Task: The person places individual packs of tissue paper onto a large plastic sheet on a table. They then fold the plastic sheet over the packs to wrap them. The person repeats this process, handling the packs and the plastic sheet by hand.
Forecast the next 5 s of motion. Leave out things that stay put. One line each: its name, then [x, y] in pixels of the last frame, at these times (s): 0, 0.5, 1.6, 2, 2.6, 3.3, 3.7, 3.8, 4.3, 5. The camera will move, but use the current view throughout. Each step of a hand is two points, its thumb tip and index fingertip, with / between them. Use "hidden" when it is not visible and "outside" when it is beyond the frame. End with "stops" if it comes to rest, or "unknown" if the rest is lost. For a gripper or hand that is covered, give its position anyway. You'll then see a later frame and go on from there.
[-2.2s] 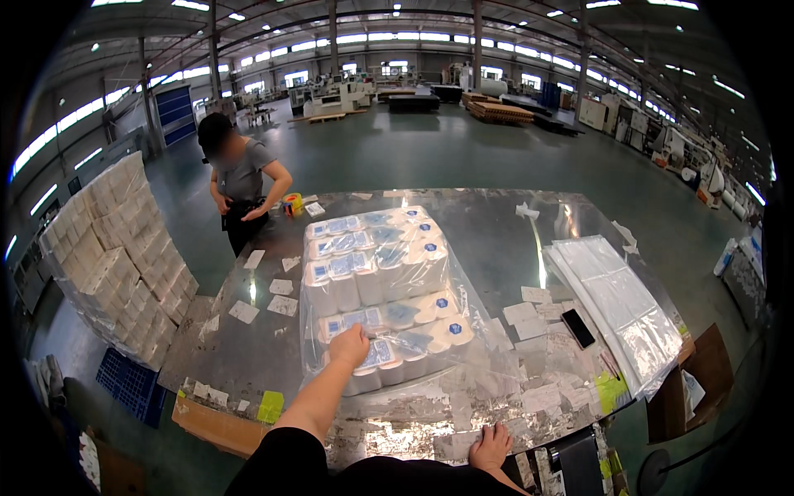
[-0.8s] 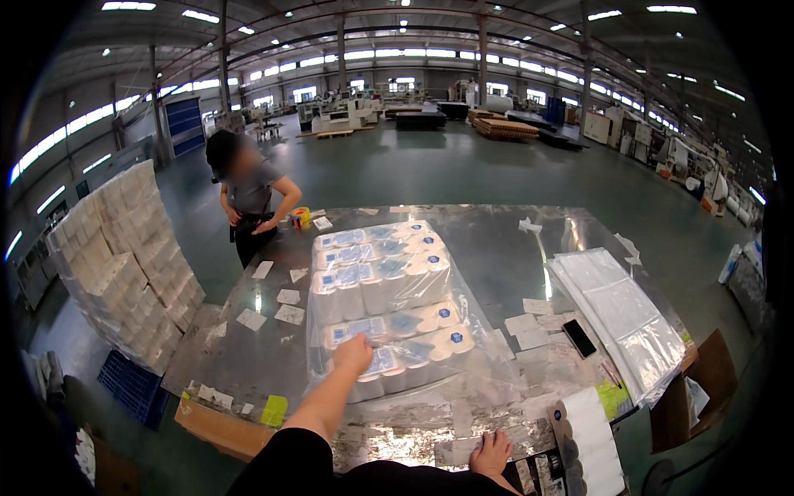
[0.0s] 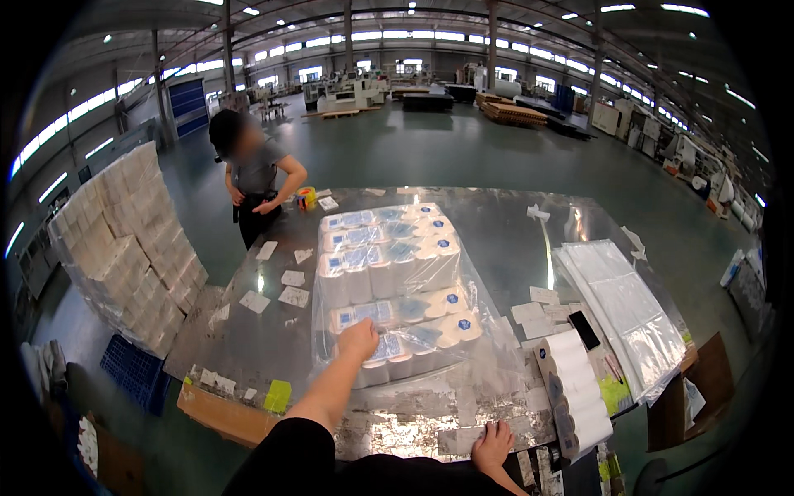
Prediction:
pack of tissue rolls: [572, 392] [572, 392] [581, 369] [562, 366] [539, 389] [452, 391] [419, 300] [406, 298] [403, 281] [403, 281]
left hand: [372, 332]/[369, 329] [372, 330]/[368, 328] [365, 331]/[362, 329] [367, 332]/[364, 330] [377, 344]/[378, 345] [375, 339]/[386, 334] [418, 350]/[428, 339] [424, 363]/[433, 356] [372, 332]/[373, 333] [381, 334]/[381, 332]
right hand: [480, 439]/[489, 426] [482, 441]/[489, 426] [568, 411]/[599, 389] [527, 414]/[554, 379] [558, 409]/[545, 404] [468, 387]/[447, 389] [414, 335]/[412, 331] [412, 326]/[418, 319] [495, 341]/[515, 323] [473, 406]/[478, 392]

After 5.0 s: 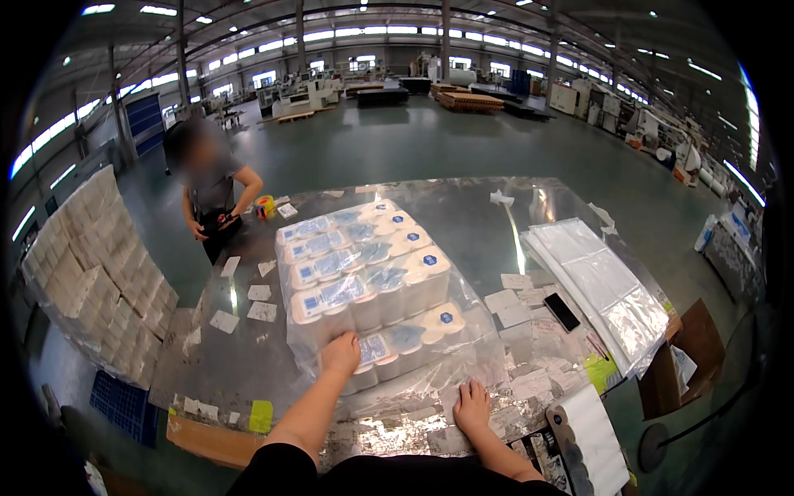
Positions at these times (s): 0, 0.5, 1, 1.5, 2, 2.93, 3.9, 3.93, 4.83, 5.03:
clear plastic bag filled with tissue packs: [372, 291] [363, 292] [359, 295] [360, 297] [374, 294] [364, 291] [345, 311] [340, 318] [237, 304] [233, 290]
pack of tissue rolls: [370, 285] [370, 285] [370, 285] [370, 285] [370, 285] [370, 285] [338, 313] [330, 318] [218, 297] [213, 280]
pack of tissue rolls: [587, 444] [587, 444] [533, 393] [507, 417] [503, 425] [375, 321] [328, 352] [320, 360] [216, 331] [207, 305]
left hand: [355, 340]/[355, 339] [348, 342]/[348, 340] [346, 341]/[345, 339] [347, 342]/[345, 338] [372, 355]/[375, 355] [320, 412]/[305, 397] [263, 405]/[271, 410] [257, 411]/[265, 415] [211, 384]/[216, 388] [200, 355]/[200, 354]
right hand: [460, 401]/[463, 387] [516, 388]/[524, 374] [534, 408]/[541, 407] [504, 442]/[508, 432] [519, 424]/[501, 421] [477, 340]/[486, 333] [422, 402]/[427, 402] [416, 414]/[419, 414] [305, 366]/[304, 363] [296, 347]/[295, 342]

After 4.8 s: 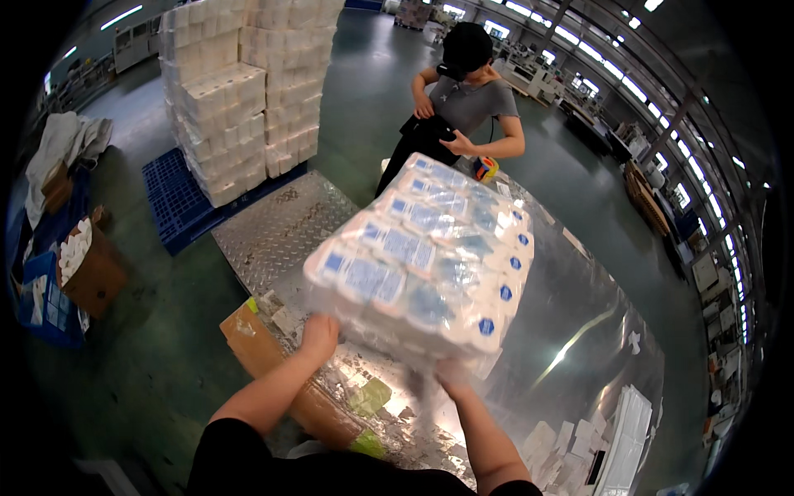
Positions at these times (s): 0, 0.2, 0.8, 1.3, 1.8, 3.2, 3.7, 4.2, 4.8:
clear plastic bag filled with tissue packs: [424, 260] [425, 238] [415, 226] stops
pack of tissue rolls: [432, 257] [432, 227] [415, 205] hidden hidden hidden hidden hidden hidden
pack of tissue rolls: [407, 295] [410, 251] [426, 266] stops
large clear plastic bag: hidden hidden hidden hidden [617, 471] [557, 465] [541, 446] [520, 435] [513, 451]
left hand: [333, 321]/[332, 326] [342, 279]/[339, 274] [367, 454]/[371, 451] outside outside [473, 482]/[471, 480] [460, 482]/[446, 482] [434, 434]/[425, 435] [396, 389]/[393, 396]
right hand: [437, 369]/[437, 365] [440, 344]/[441, 336] [475, 462]/[473, 459] outside outside [485, 462]/[481, 462] [449, 495]/[456, 478] [545, 490]/[544, 492] [574, 473]/[569, 474]

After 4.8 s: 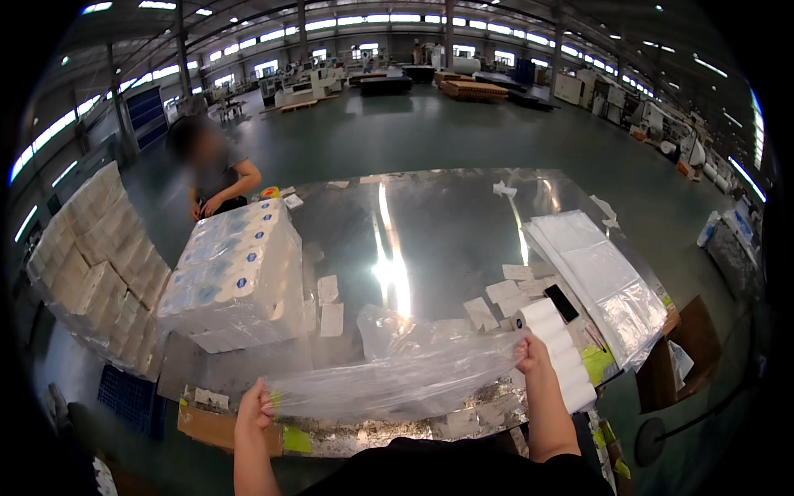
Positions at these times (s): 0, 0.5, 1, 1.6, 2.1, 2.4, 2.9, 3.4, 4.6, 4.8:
large clear plastic bag: [403, 366] [413, 358] [424, 357] [395, 281] [404, 333] [404, 330] [398, 325] [395, 328] [413, 345] [406, 337]
pack of tissue rolls: [556, 353] [556, 353] [556, 353] [556, 353] [549, 352] [545, 355] [513, 381] [487, 417] [396, 262] [396, 262]
left hand: [260, 384]/[267, 391] [368, 344]/[361, 334] [332, 364]/[330, 359] [276, 367]/[275, 366] [323, 413]/[327, 399] [349, 413]/[356, 399] [352, 406]/[360, 397] [364, 401]/[376, 389] [378, 428]/[397, 428] [374, 428]/[388, 422]
right hand: [521, 329]/[516, 335] [462, 327]/[452, 331] [526, 320]/[529, 315] [512, 340]/[514, 315] [542, 365]/[560, 343] [549, 397]/[579, 373] [499, 418]/[513, 424] [484, 439]/[493, 432] [373, 356]/[367, 348] [377, 410]/[373, 405]

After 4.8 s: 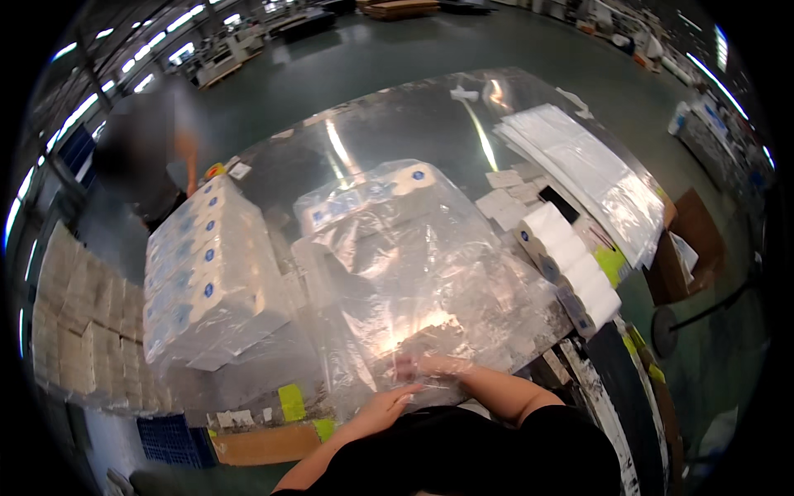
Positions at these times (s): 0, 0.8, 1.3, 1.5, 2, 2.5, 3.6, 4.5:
large clear plastic bag: [409, 285] [415, 280] [408, 285] [410, 286] [410, 284] [395, 284] [403, 278] [392, 277]
pack of tissue rolls: [567, 268] [553, 269] [541, 320] [531, 358] [554, 371] [455, 371] [382, 220] [382, 220]
left hand: [407, 398]/[419, 385] [405, 363]/[415, 360] [396, 354]/[408, 353] [399, 358]/[411, 357] [391, 350]/[403, 345] [398, 379]/[415, 357] [381, 361]/[389, 365] [389, 370]/[394, 374]
right hand: [400, 369]/[394, 364] [564, 326]/[568, 327] [522, 390]/[519, 394] [535, 384]/[533, 375] [575, 389]/[558, 379] [489, 357]/[476, 349] [487, 341]/[492, 323] [490, 341]/[494, 324]

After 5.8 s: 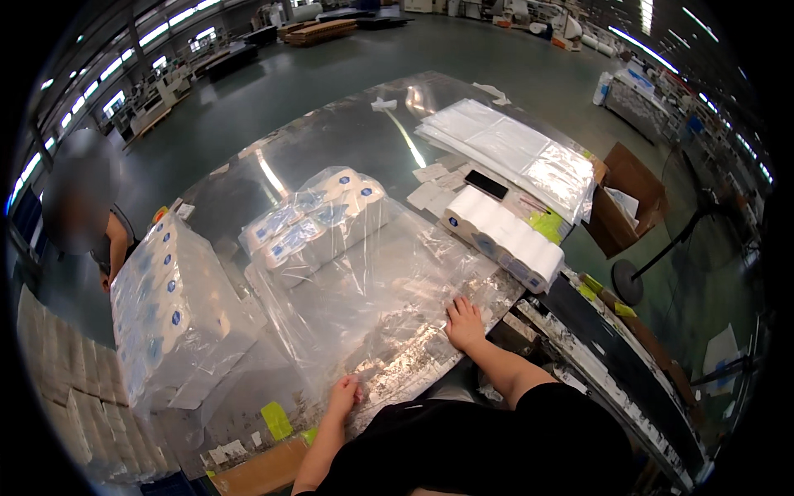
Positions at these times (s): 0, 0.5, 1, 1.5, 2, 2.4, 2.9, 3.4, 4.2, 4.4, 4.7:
large clear plastic bag: [354, 285] [360, 291] [345, 284] [346, 285] [353, 271] [353, 270] [344, 276] [353, 272] stops
pack of tissue rolls: [502, 238] [504, 241] [484, 249] [483, 303] [514, 297] [477, 355] [401, 259] [338, 249] stops
left hand: [356, 378]/[361, 382] [349, 380]/[353, 385] [347, 379]/[349, 383] [351, 378]/[353, 383] [365, 362]/[365, 362] [347, 324]/[354, 316] [372, 367]/[378, 347] [399, 374]/[405, 371] [369, 363]/[371, 378] [369, 364]/[371, 378] [368, 363]/[373, 372]
right hand: [450, 321]/[449, 306] [562, 270]/[564, 261] [505, 313]/[508, 300] [493, 335]/[493, 327] [551, 315]/[523, 315] [510, 322]/[485, 332] [414, 288]/[396, 297] [428, 296]/[423, 280] [446, 324]/[443, 308] stops

